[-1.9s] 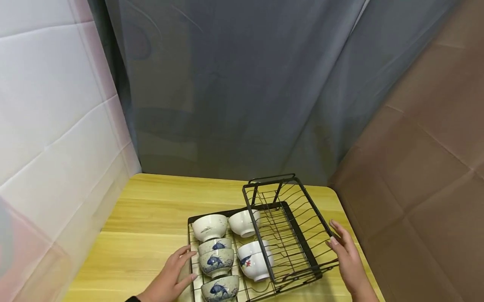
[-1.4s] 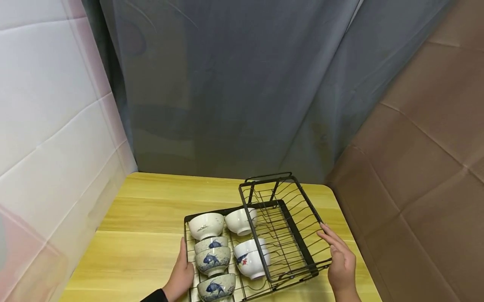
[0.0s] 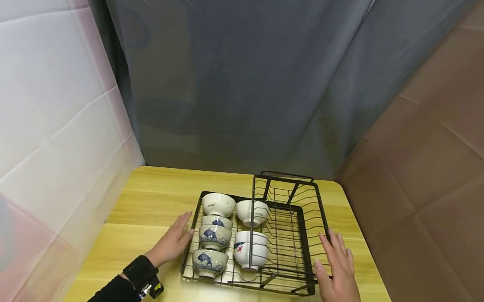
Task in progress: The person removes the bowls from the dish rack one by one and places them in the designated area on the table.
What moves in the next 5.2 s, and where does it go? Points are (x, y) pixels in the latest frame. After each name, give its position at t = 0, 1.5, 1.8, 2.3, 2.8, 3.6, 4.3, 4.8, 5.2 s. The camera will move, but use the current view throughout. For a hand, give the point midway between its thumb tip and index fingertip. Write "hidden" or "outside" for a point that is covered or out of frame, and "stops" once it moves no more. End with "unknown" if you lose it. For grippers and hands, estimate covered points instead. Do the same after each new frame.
cream bowl with dark rim: (219, 205) (225, 208) (225, 208) (224, 209) (221, 210) (200, 194) (164, 191) (167, 204) (160, 208)
left hand: (197, 220) (238, 203) (238, 203) (235, 205) (228, 202) (209, 186) (172, 182) (174, 203) (175, 221)
right hand: (323, 246) (293, 258) stops

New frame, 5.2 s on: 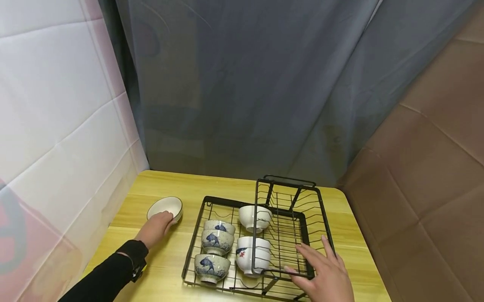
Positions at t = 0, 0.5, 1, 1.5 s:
left hand: (179, 225) (180, 235) (196, 209) (253, 209)

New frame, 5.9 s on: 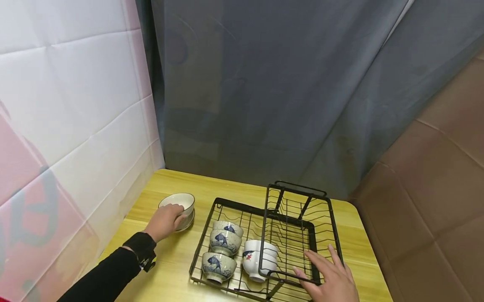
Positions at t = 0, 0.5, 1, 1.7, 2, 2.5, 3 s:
cream bowl with dark rim: (178, 220) (178, 220) (177, 215) (186, 203) (192, 192) (195, 183) (197, 183)
cream bowl with dark rim: (177, 207) (176, 213) (177, 211) (187, 200) (194, 189) (195, 180) (195, 180)
left hand: (188, 219) (188, 230) (190, 230) (199, 217) (205, 206) (207, 196) (209, 192)

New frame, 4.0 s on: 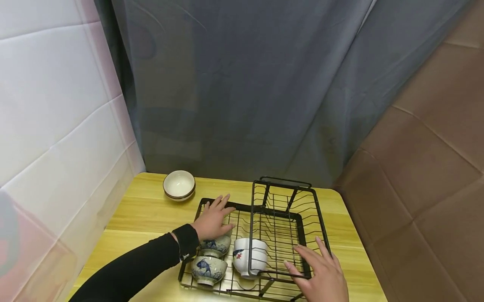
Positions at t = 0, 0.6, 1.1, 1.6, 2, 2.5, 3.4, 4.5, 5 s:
gray bowl with blue fish: (216, 230) (217, 230) (217, 231) (218, 229) (217, 229) (219, 230) (201, 207) (167, 217) (168, 221)
left hand: (240, 217) (236, 225) (233, 233) (232, 232) (232, 230) (229, 226) (206, 197) (179, 222) (182, 229)

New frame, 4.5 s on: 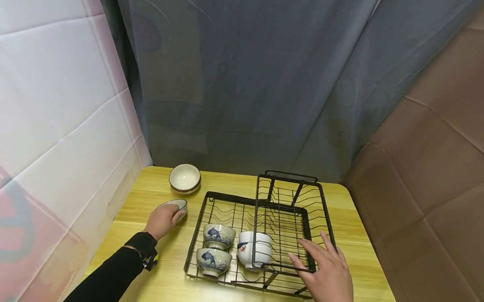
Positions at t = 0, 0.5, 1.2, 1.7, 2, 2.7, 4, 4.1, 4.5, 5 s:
gray bowl with blue fish: (172, 211) (174, 214) (173, 221) (175, 221) stops
gray bowl with blue fish: (219, 236) (219, 236) (219, 236) (219, 236) (219, 236) (219, 236) (222, 237) (222, 237) (218, 230) (182, 211)
left hand: (185, 216) (187, 222) (190, 235) (189, 235) (199, 223) (239, 230) (234, 239) (233, 238) (224, 227) (189, 212)

